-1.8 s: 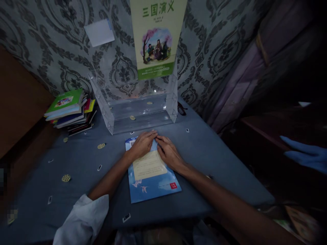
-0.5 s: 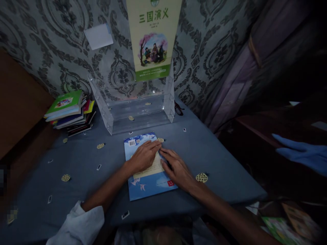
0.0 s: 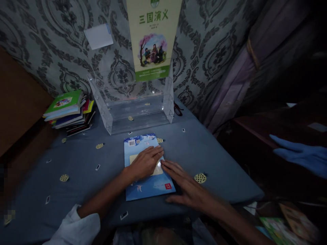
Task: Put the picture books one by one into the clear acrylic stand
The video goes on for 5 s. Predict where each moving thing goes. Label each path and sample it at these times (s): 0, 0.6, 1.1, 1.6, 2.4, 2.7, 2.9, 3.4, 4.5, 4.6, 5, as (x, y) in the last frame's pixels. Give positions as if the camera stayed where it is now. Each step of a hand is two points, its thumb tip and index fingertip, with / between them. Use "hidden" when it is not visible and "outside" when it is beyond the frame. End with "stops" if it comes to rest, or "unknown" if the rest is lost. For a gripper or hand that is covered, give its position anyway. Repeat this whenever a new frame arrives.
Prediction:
left hand: (155, 160)/(165, 154) (152, 147)/(161, 142) (153, 149)/(162, 144) (156, 157)/(165, 152) (159, 169)/(169, 163) (159, 176)/(170, 167) (160, 179)/(170, 170) (161, 188)/(171, 175) (127, 201)/(138, 183) (127, 201)/(136, 184) (125, 201)/(133, 186)
right hand: (166, 199)/(161, 165) (162, 175)/(157, 153) (162, 174)/(157, 154) (163, 175)/(158, 159) (169, 185)/(161, 170) (172, 191)/(163, 176) (174, 192)/(165, 180) (176, 186)/(167, 180) (149, 195)/(138, 188) (145, 196)/(132, 188) (131, 194)/(120, 183)

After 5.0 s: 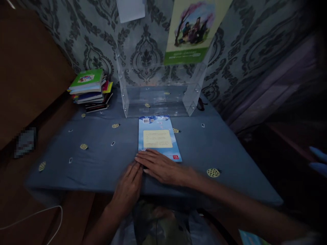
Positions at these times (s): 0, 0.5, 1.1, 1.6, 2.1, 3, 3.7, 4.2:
left hand: (137, 175)/(145, 165) (137, 170)/(144, 159) (142, 151)/(146, 144) (143, 142)/(147, 137) (143, 153)/(146, 146) (144, 151)/(146, 143) (160, 139)/(160, 128) (171, 136)/(172, 126)
right hand: (143, 171)/(134, 160) (139, 157)/(133, 148) (139, 136)/(133, 132) (140, 132)/(135, 128) (140, 138)/(134, 134) (165, 131)/(161, 124) (174, 128)/(167, 123) (177, 125)/(168, 121)

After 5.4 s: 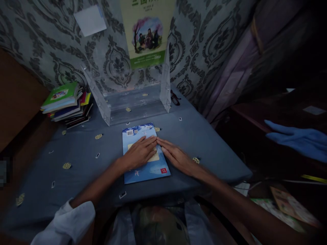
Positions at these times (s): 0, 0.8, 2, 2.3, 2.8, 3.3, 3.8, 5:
blue picture book: (144, 152) (144, 152) (143, 165) (145, 171) (143, 137) (145, 147) (146, 151) (144, 151)
left hand: (155, 151)/(159, 142) (164, 189)/(168, 169) (142, 193)/(147, 178) (121, 191)/(129, 178) (115, 138)/(110, 126) (127, 123)/(123, 123) (125, 132)/(125, 131) (142, 132)/(149, 126)
right hand: (161, 149)/(152, 140) (171, 188)/(164, 168) (163, 191)/(154, 186) (170, 201)/(155, 189) (169, 145)/(168, 148) (156, 138)/(161, 143) (157, 141)/(155, 137) (153, 138)/(148, 132)

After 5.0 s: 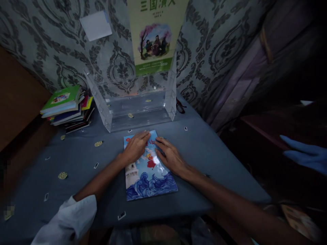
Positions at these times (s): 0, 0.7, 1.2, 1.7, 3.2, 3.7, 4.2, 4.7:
left hand: (144, 142)/(152, 135) (147, 140)/(157, 134) (149, 144)/(159, 138) (148, 149)/(162, 142) (158, 197)/(172, 185) (156, 204)/(172, 192) (157, 200)/(170, 191) (143, 208)/(157, 198)
right hand: (156, 149)/(151, 142) (157, 148)/(151, 142) (158, 151)/(152, 143) (160, 155)/(152, 147) (179, 206)/(168, 193) (178, 206)/(168, 200) (176, 208)/(167, 205) (177, 206)/(167, 202)

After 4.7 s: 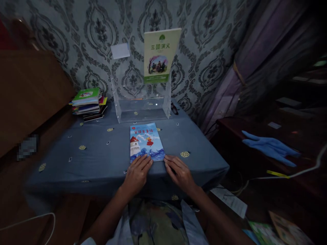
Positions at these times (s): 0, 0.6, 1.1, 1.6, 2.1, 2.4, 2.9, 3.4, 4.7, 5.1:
left hand: (144, 168)/(154, 161) (128, 138)/(134, 137) (122, 125)/(126, 124) (123, 125)/(127, 125) (124, 127)/(129, 127) (132, 128)/(136, 128) stops
right hand: (167, 164)/(161, 160) (136, 163)/(133, 163) (64, 215)/(84, 202) (62, 222)/(82, 207) (113, 161)/(117, 164) (136, 133)/(134, 131) (155, 128)/(151, 125) stops

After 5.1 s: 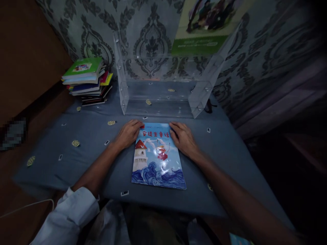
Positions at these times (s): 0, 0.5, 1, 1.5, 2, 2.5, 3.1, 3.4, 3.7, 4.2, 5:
left hand: (139, 128)/(145, 127) (140, 128)/(146, 126) (139, 128)/(146, 126) (140, 127)/(146, 126) (145, 130)/(148, 126) (162, 134)/(164, 125) (172, 134)/(175, 127) (169, 132)/(173, 128) (168, 132)/(173, 128) (166, 132)/(172, 127) (143, 128)/(147, 124)
right hand: (170, 131)/(166, 125) (170, 131)/(166, 125) (171, 130)/(166, 125) (172, 130)/(167, 124) (173, 130)/(168, 126) (173, 130)/(167, 127) (180, 126)/(180, 111) (175, 130)/(170, 116) (173, 130)/(166, 122) (172, 130)/(165, 124) (170, 130)/(165, 125)

